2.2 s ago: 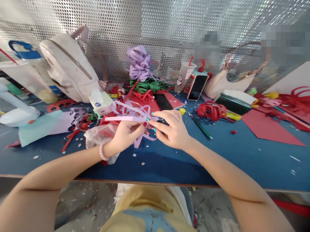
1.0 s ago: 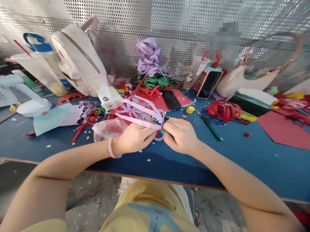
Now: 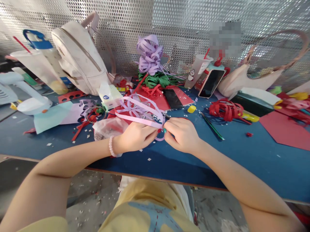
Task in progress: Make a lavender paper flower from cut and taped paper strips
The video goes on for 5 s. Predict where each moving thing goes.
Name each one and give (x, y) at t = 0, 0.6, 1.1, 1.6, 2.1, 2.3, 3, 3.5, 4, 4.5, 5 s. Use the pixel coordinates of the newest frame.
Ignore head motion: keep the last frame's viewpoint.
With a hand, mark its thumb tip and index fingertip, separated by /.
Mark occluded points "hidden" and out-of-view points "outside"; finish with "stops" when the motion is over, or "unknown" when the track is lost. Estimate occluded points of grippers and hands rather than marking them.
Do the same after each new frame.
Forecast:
right hand: (167, 130)/(168, 137) (165, 128)/(172, 136) (165, 123)/(174, 132) (166, 129)/(170, 135) (166, 130)/(171, 135) (166, 130)/(171, 136) (175, 125)/(180, 130) (168, 127)/(165, 131) (166, 129)/(165, 135) (168, 129)/(167, 136) (170, 128)/(168, 133)

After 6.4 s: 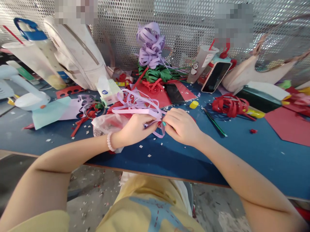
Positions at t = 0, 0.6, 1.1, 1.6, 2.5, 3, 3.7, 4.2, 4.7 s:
left hand: (157, 123)/(158, 126) (155, 126)/(158, 129) (158, 130)/(159, 128) (155, 126)/(158, 124) (155, 126)/(156, 125) (158, 127)/(157, 125) (157, 125)/(158, 124) (153, 125)/(155, 125) (160, 127)/(158, 126)
right hand: (165, 122)/(165, 129) (166, 125)/(168, 132) (168, 128)/(166, 134) (168, 126)/(165, 133) (164, 124)/(166, 131) (166, 125)/(167, 132) (172, 124)/(174, 130) (170, 122)/(168, 125) (167, 121)/(169, 127)

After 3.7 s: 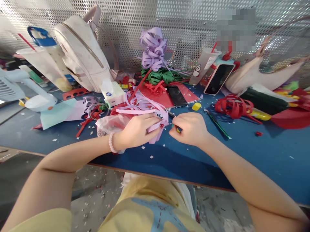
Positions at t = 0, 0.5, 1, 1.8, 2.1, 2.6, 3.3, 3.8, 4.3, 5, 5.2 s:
left hand: (160, 126)/(161, 125) (155, 126)/(157, 126) (163, 128)/(161, 127) (161, 128)/(157, 132) (161, 128)/(157, 132) (160, 129)/(157, 132) (160, 130)/(158, 133) (159, 130)/(156, 134) (161, 127)/(155, 132) (161, 127)/(161, 128) (161, 127)/(159, 130)
right hand: (175, 125)/(177, 132) (173, 123)/(170, 126) (169, 122)/(172, 128) (167, 126)/(168, 130) (167, 127)/(168, 131) (168, 128)/(168, 131) (167, 128)/(169, 132) (169, 128)/(168, 132) (168, 126)/(165, 126) (169, 125)/(167, 129) (169, 125)/(165, 128)

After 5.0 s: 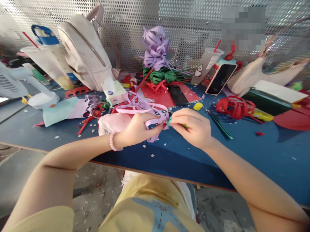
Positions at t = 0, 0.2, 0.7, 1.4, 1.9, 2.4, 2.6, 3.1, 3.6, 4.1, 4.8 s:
left hand: (163, 125)/(162, 127) (162, 125)/(160, 128) (162, 125)/(159, 130) (161, 126)/(155, 131) (161, 126)/(156, 130) (163, 129)/(159, 134) (165, 131)/(162, 136) (164, 129)/(158, 134) (162, 128)/(156, 133) (161, 131)/(153, 138) (162, 137)/(160, 141)
right hand: (171, 123)/(168, 127) (171, 124)/(167, 126) (171, 124)/(166, 127) (170, 124)/(166, 126) (171, 124)/(168, 127) (169, 124)/(174, 123) (171, 122)/(175, 119) (171, 118)/(175, 119) (171, 126)/(169, 131) (169, 129)/(172, 133) (172, 132)/(171, 140)

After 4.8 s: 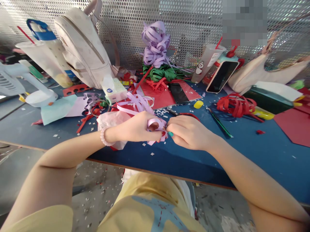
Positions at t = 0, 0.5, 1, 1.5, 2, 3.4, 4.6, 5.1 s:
lavender paper strip flower in progress: (144, 111) (145, 113) (149, 108) (150, 108) (146, 107) (145, 111) stops
left hand: (162, 135)/(160, 139) (165, 144)/(159, 149) (164, 129)/(154, 134) (165, 131)/(159, 134) (163, 126)/(156, 131) (162, 135)/(154, 136) (161, 137)/(154, 140) (161, 137)/(155, 140)
right hand: (172, 131)/(171, 138) (167, 145)/(174, 145) (205, 82)/(219, 74) (200, 84)/(211, 70) (194, 90)/(192, 86) (171, 131)/(170, 135) (171, 133)/(171, 137) (172, 133)/(171, 138)

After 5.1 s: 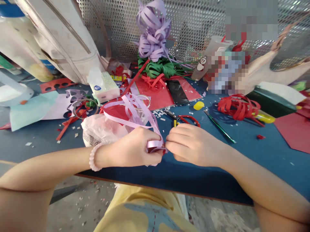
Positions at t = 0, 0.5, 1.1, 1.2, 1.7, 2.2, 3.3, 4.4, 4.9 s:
lavender paper strip flower in progress: (137, 119) (138, 120) (142, 121) (143, 121) (145, 114) (142, 110) (140, 107) (141, 107) (142, 108)
left hand: (158, 151)/(150, 157) (158, 152)/(150, 156) (164, 151)/(155, 157) (165, 151)/(153, 156) (164, 148)/(156, 151) (163, 145)/(159, 142) (167, 143)/(157, 132) (164, 141)/(156, 138) (165, 144)/(160, 137)
right hand: (171, 147)/(169, 150) (173, 147)/(170, 149) (177, 123)/(182, 129) (188, 114)/(180, 115) (205, 97)/(200, 96) (207, 95)/(203, 91) (165, 142)/(170, 146) (171, 140)/(168, 142) (175, 128)/(176, 130)

